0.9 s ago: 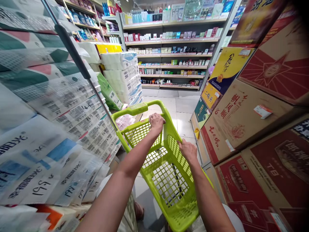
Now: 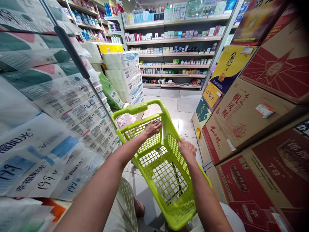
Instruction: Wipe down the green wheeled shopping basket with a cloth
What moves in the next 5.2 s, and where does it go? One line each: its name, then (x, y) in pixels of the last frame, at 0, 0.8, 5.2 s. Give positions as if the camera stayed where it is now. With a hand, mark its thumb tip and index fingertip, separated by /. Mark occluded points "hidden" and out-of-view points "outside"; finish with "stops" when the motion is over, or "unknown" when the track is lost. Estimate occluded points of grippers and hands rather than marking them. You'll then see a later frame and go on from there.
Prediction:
green wheeled shopping basket: (160, 165) (159, 170) (168, 174)
pinkish-grey cloth: (155, 125) (155, 136) (154, 140)
left hand: (158, 128)/(162, 125) (159, 137)/(162, 138) (156, 135)/(152, 133)
right hand: (178, 140)/(181, 143) (174, 129)/(176, 119) (177, 129)/(179, 119)

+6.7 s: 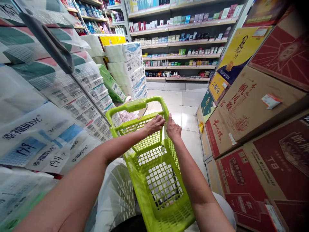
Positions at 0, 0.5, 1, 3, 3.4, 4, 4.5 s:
green wheeled shopping basket: (155, 164) (157, 162) (158, 163) (157, 162) (159, 161) (162, 161) (163, 159)
pinkish-grey cloth: (158, 121) (154, 125) (141, 129) (136, 132) (144, 130) (163, 114) (135, 123)
left hand: (158, 126)/(161, 125) (155, 130)/(158, 130) (145, 132)/(147, 133) (140, 144)/(142, 139) (151, 133)/(153, 131) (161, 115)/(163, 112) (134, 125)/(138, 123)
right hand: (168, 123)/(170, 111) (173, 122)/(176, 111) (174, 122)/(177, 112) (173, 123)/(176, 111) (175, 122)/(179, 111) (180, 120)/(184, 112) (180, 119)/(184, 111)

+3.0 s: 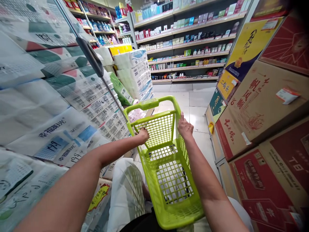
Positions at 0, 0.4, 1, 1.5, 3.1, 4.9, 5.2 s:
green wheeled shopping basket: (166, 161) (168, 160) (170, 160) (172, 159) (176, 140) (182, 153) (183, 151)
pinkish-grey cloth: (144, 133) (151, 130) (170, 114) (143, 123) (142, 136) (147, 169) (148, 163)
left hand: (148, 144)/(150, 139) (158, 133)/(160, 131) (168, 115)/(169, 112) (142, 126)/(145, 124) (141, 138)/(141, 132) (144, 170)/(144, 165) (143, 159)/(143, 149)
right hand: (181, 122)/(183, 110) (182, 121)/(185, 111) (187, 119)/(191, 111) (187, 119)/(191, 110) (177, 151)/(182, 150) (173, 156)/(175, 153) (172, 156)/(174, 153)

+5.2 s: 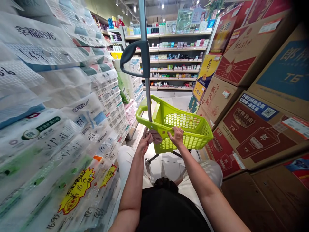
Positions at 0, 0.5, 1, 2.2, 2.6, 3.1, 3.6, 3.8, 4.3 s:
pinkish-grey cloth: (154, 137) (148, 136) hidden (148, 140) (154, 141) (155, 140) (152, 134) (151, 132) (152, 131)
right hand: (169, 132)/(171, 130) (169, 133)/(171, 131) (169, 134)/(171, 131) (170, 135)/(171, 131) (171, 135)/(171, 131) (173, 133)/(173, 131) (172, 132)/(173, 131) (175, 130)/(175, 131) (173, 125)/(173, 130)

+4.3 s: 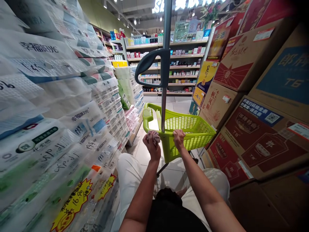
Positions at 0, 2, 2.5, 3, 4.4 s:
green wheeled shopping basket: (178, 130) (170, 129) (169, 128) (174, 129) (174, 131)
pinkish-grey cloth: (153, 137) (160, 144) (150, 137) (161, 137) (161, 121)
left hand: (155, 141)/(154, 131) (164, 146)/(159, 141) (155, 137)/(149, 134) (162, 138)/(161, 131) (161, 124)/(165, 122)
right hand: (174, 131)/(174, 136) (182, 149)/(178, 143) (180, 140)/(173, 142) (194, 139)/(185, 142) (196, 138)/(188, 143)

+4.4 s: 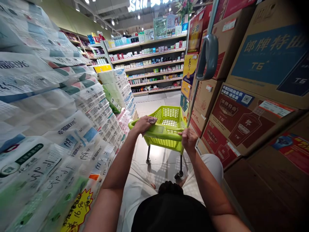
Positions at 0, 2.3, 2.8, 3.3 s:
pinkish-grey cloth: (151, 121) (134, 146) (137, 150) (145, 154)
left hand: (151, 124)/(155, 121) (133, 144)/(128, 141) (133, 145)/(137, 142) (141, 147)/(142, 151)
right hand: (184, 131)/(179, 136) (180, 128)/(181, 132) (184, 126)/(185, 131) (187, 125)/(189, 131)

